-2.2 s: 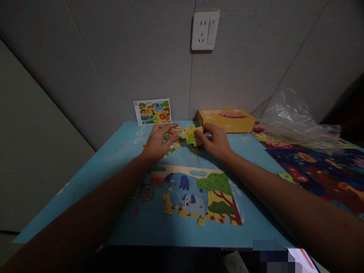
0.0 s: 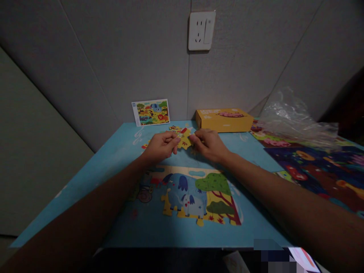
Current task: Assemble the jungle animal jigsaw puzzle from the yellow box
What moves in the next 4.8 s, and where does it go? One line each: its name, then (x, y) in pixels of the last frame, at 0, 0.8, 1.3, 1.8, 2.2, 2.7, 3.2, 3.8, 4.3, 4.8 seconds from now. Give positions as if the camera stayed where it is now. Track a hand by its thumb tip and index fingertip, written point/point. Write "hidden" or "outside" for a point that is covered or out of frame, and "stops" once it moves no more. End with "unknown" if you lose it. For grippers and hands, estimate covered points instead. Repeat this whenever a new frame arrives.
yellow puzzle piece with red stripe: (184, 139) (184, 138) (184, 139) (195, 139) hidden hidden hidden hidden hidden hidden
cream puzzle piece with tree and cloud: hidden hidden hidden (167, 148) (175, 144) (179, 140) (176, 142) (176, 147) hidden hidden
yellow and orange patterned puzzle piece: (145, 147) (145, 147) (145, 147) (145, 147) (145, 147) hidden hidden hidden hidden (157, 137)
left hand: (181, 140)/(177, 148) (178, 137)/(171, 151) (178, 136)/(174, 148) (174, 151)/(162, 143) (178, 150)/(176, 140) (174, 134)/(173, 131) (173, 133)/(172, 134) (174, 134)/(174, 136) (158, 141)/(147, 139) (162, 141)/(155, 134)
right hand: (189, 137)/(196, 147) (194, 131)/(197, 144) (193, 132)/(197, 143) (205, 133)/(208, 129) (188, 141)/(186, 134) (186, 143)/(186, 141) (186, 147)/(180, 145) (181, 157)/(181, 150) (196, 139)/(200, 140) (194, 138)/(198, 140)

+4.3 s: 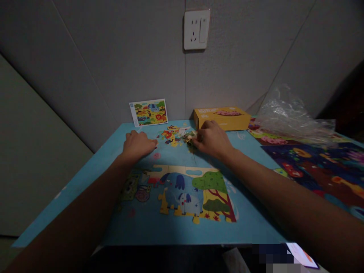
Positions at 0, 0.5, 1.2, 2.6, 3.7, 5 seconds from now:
yellow and orange patterned puzzle piece: hidden (154, 137) (178, 139) hidden hidden hidden
left hand: (156, 141)/(146, 139) (160, 141)/(153, 134) (174, 139)/(172, 132) (177, 144)/(170, 137) (177, 131)/(173, 142) (178, 138)/(175, 125)
right hand: (193, 138)/(197, 139) (191, 137)/(195, 139) (185, 145)/(189, 153) (191, 135)/(192, 134) (181, 149)/(189, 159) (198, 136)/(195, 127)

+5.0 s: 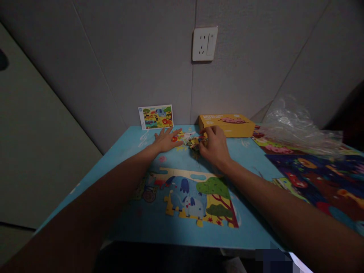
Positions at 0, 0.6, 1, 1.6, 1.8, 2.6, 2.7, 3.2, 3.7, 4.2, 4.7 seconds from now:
stack of colorful puzzle pieces: (196, 144) (196, 144) (195, 144) (191, 145) (195, 142) (193, 143) (189, 145) (188, 149) stops
puzzle piece with red lion mane: (175, 139) (175, 147) (170, 148) (178, 148) (170, 143) (175, 140) (181, 143) hidden hidden hidden hidden
green and blue puzzle piece: hidden hidden hidden hidden (172, 155) (172, 155) (172, 155) (173, 152) (172, 153) (170, 144) (175, 150)
left hand: (183, 143)/(181, 130) (176, 150)/(176, 141) (175, 152)/(167, 146) (176, 145)/(179, 143) (173, 139)/(173, 138) (175, 139)/(176, 138) (178, 143)/(180, 140) (176, 158)/(169, 150) (173, 147)/(170, 142) (174, 143)/(169, 136) (174, 148)/(172, 143)
right hand: (203, 142)/(201, 134) (201, 143)/(198, 135) (201, 143)/(197, 134) (189, 147)/(194, 151) (195, 141)/(201, 147) (192, 142)/(196, 149) (190, 144)/(194, 151) (190, 149)/(196, 154) (190, 149)/(195, 154) (190, 150)/(188, 150) (191, 149)/(187, 145)

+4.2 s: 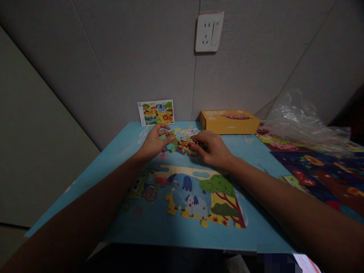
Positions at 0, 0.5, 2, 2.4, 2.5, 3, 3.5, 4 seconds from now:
stack of colorful puzzle pieces: (189, 145) (189, 146) (191, 144) (197, 140) stops
green and blue puzzle piece: (171, 140) (177, 147) hidden hidden hidden hidden hidden hidden
left hand: (175, 139)/(170, 131) (175, 144)/(173, 139) (184, 149)/(183, 146) (172, 142)/(171, 133) (171, 144)/(172, 139) (179, 145)/(183, 130) (178, 140)/(181, 134) (177, 146)/(176, 139)
right hand: (192, 146)/(191, 146) (193, 145)/(189, 141) (191, 141)/(191, 143) (196, 142)/(200, 136) (196, 143)/(199, 138) (199, 137)/(201, 132) (194, 143)/(199, 129) (198, 144)/(200, 135)

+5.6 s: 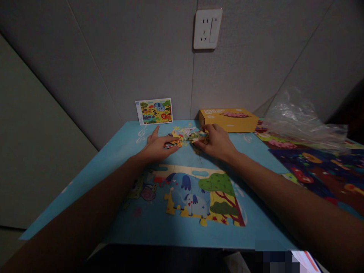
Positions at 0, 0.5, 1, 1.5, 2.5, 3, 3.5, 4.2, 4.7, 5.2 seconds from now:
yellow puzzle piece with red and green edge: hidden hidden hidden (194, 137) (176, 136) (182, 148) (181, 150) (173, 142) hidden hidden
left hand: (178, 147)/(178, 137) (177, 151)/(177, 136) (180, 156)/(183, 129) (174, 146)/(171, 137) (170, 134)/(173, 127) (179, 142)/(180, 138) (178, 142)/(180, 139) (169, 140)/(169, 138) (177, 145)/(180, 134) (178, 149)/(185, 133)
right hand: (196, 141)/(200, 129) (197, 141)/(201, 134) (197, 138)/(198, 127) (196, 142)/(200, 138) (195, 141)/(197, 130) (194, 145)/(182, 138) (192, 146)/(185, 142) (199, 145)/(201, 137) (200, 143)/(200, 133) (198, 142)/(200, 130)

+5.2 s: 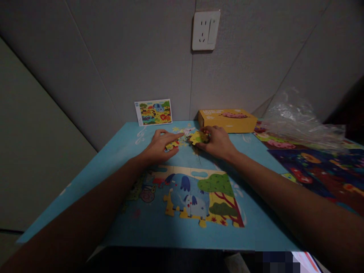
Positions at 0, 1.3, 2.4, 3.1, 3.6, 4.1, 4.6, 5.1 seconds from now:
stack of colorful puzzle pieces: (200, 137) (199, 141) (200, 144) (200, 145) (202, 141) (203, 141) stops
puzzle piece with orange animal: hidden hidden hidden hidden (207, 141) (205, 140) (191, 138) (189, 136)
left hand: (177, 150)/(184, 134) (176, 147)/(174, 134) (178, 156)/(184, 134) (178, 156)/(184, 135) (173, 139)/(174, 130) (174, 143)/(173, 133) (180, 154)/(187, 134) (176, 152)/(185, 136)
right hand: (198, 143)/(200, 130) (196, 148)/(198, 135) (198, 149)/(200, 135) (201, 149)/(199, 138) (197, 148)/(200, 134) (201, 147)/(201, 131) (193, 149)/(190, 124) (194, 148)/(193, 121)

